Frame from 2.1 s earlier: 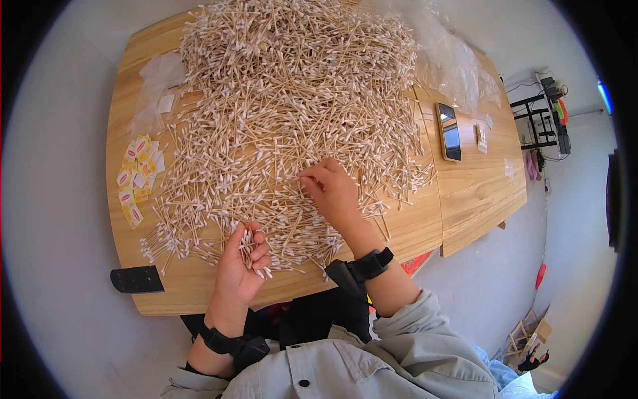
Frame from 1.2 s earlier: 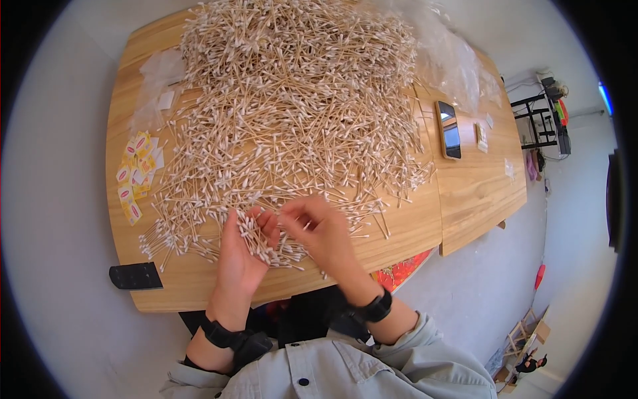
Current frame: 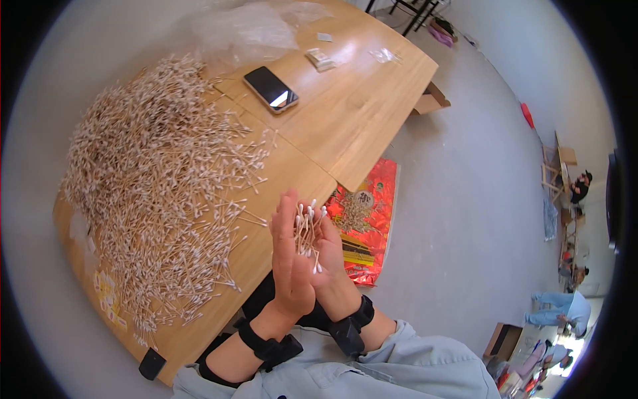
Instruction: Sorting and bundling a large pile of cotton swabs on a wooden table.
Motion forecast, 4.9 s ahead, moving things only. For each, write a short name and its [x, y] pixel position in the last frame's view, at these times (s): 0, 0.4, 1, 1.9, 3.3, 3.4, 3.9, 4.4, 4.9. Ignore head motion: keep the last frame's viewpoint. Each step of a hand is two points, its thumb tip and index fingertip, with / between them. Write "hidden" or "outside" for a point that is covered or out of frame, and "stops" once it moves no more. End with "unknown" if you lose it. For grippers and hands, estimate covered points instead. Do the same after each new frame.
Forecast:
bunch of wooden cotton swabs: [308, 229] [353, 223] [353, 212] hidden hidden hidden hidden hidden hidden
left hand: [305, 254]/[287, 197] [312, 265]/[288, 198] [139, 282]/[158, 258] [161, 234]/[148, 214] [144, 282]/[155, 285] [133, 289]/[150, 289] [133, 294]/[153, 288] [135, 297]/[153, 295] [144, 294]/[154, 297]
right hand: [324, 212]/[306, 206] [373, 204]/[368, 198] [415, 200]/[410, 195] [188, 189]/[181, 176] [204, 207]/[198, 195] [205, 198]/[200, 185] [196, 211]/[194, 206] [227, 184]/[225, 176] [186, 233]/[179, 219]

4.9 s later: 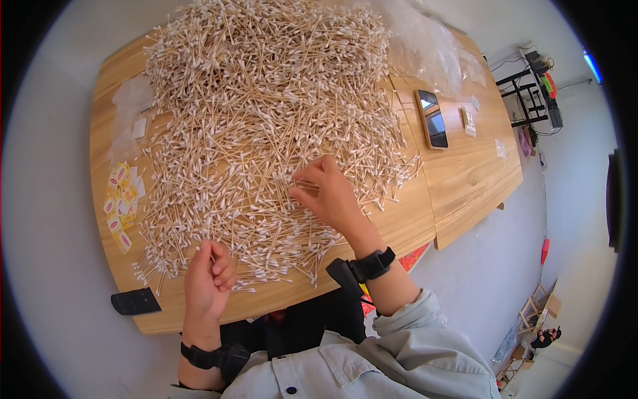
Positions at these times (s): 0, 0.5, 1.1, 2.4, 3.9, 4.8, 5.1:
bunch of wooden cotton swabs: [213, 262] [215, 259] [213, 257] [214, 253] hidden [238, 261] [221, 265]
left hand: [203, 241]/[218, 253] [212, 245]/[229, 235] [212, 250]/[219, 248] [209, 238]/[220, 239] unknown
right hand: [295, 198]/[296, 180] [273, 182]/[265, 172] [359, 159]/[362, 154] [337, 164]/[340, 153] [318, 157]/[319, 153] [260, 230]/[262, 220] [300, 194]/[302, 181]

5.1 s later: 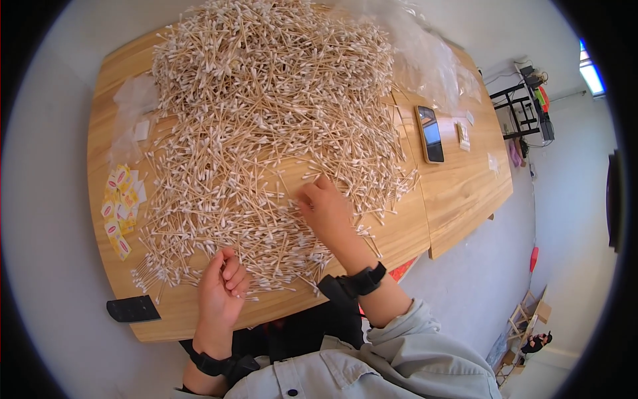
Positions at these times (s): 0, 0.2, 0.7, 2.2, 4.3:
bunch of wooden cotton swabs: [226, 274] [221, 273] [221, 269] [240, 268] [242, 273]
left hand: [219, 253]/[229, 253] [215, 252]/[225, 254] [213, 253]/[224, 256] [228, 248]/[241, 245] [230, 249]/[242, 249]
right hand: [303, 205]/[306, 192] [341, 187]/[354, 164] [293, 224]/[288, 214] [336, 200]/[332, 196] [344, 174]/[348, 169]

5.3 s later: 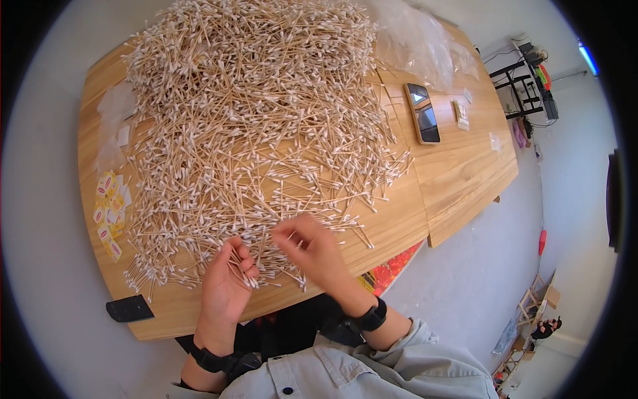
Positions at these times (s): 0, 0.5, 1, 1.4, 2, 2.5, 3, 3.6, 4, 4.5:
right hand: [274, 244]/[275, 232] [304, 204]/[304, 202] [305, 197]/[309, 191] [297, 213]/[296, 209] [311, 188]/[313, 176] [291, 209]/[292, 203] [303, 165]/[308, 162] [289, 186]/[294, 184] [280, 208]/[281, 207] [274, 215]/[277, 213]

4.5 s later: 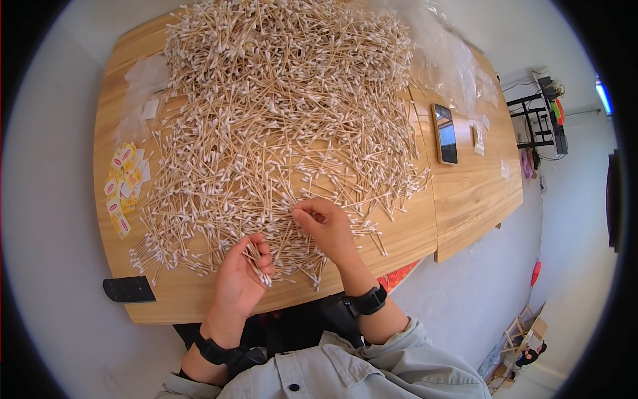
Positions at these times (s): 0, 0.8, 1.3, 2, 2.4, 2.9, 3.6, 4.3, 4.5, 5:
left hand: [243, 237]/[259, 238] [254, 241]/[264, 240] [254, 239]/[265, 238] [251, 238]/[262, 236] [249, 238]/[259, 237] [244, 239]/[254, 238] [246, 239]/[258, 237] [252, 226]/[267, 228] [249, 232]/[262, 236] [241, 234]/[254, 237]
right hand: [297, 212]/[300, 210] [342, 194]/[346, 180] [337, 176]/[339, 167] [325, 180]/[326, 172] [323, 190]/[322, 185] [341, 170]/[344, 153] [313, 162]/[318, 156] [339, 183]/[344, 172] [332, 171]/[336, 159] [327, 164]/[333, 151]

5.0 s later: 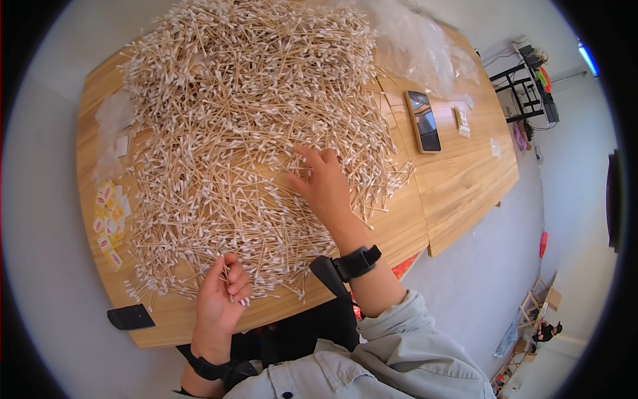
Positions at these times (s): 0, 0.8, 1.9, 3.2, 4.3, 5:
bunch of wooden cotton swabs: [229, 279] [225, 279] [245, 279] [237, 284] [240, 282] [239, 288]
left hand: [219, 257]/[231, 259] [216, 257]/[228, 259] [228, 255]/[244, 253] [230, 263]/[240, 260] stops
right hand: [297, 175]/[301, 160] [301, 153]/[296, 148] [282, 219]/[282, 212] [335, 204]/[345, 185] [283, 242]/[284, 234] [318, 180]/[325, 162]

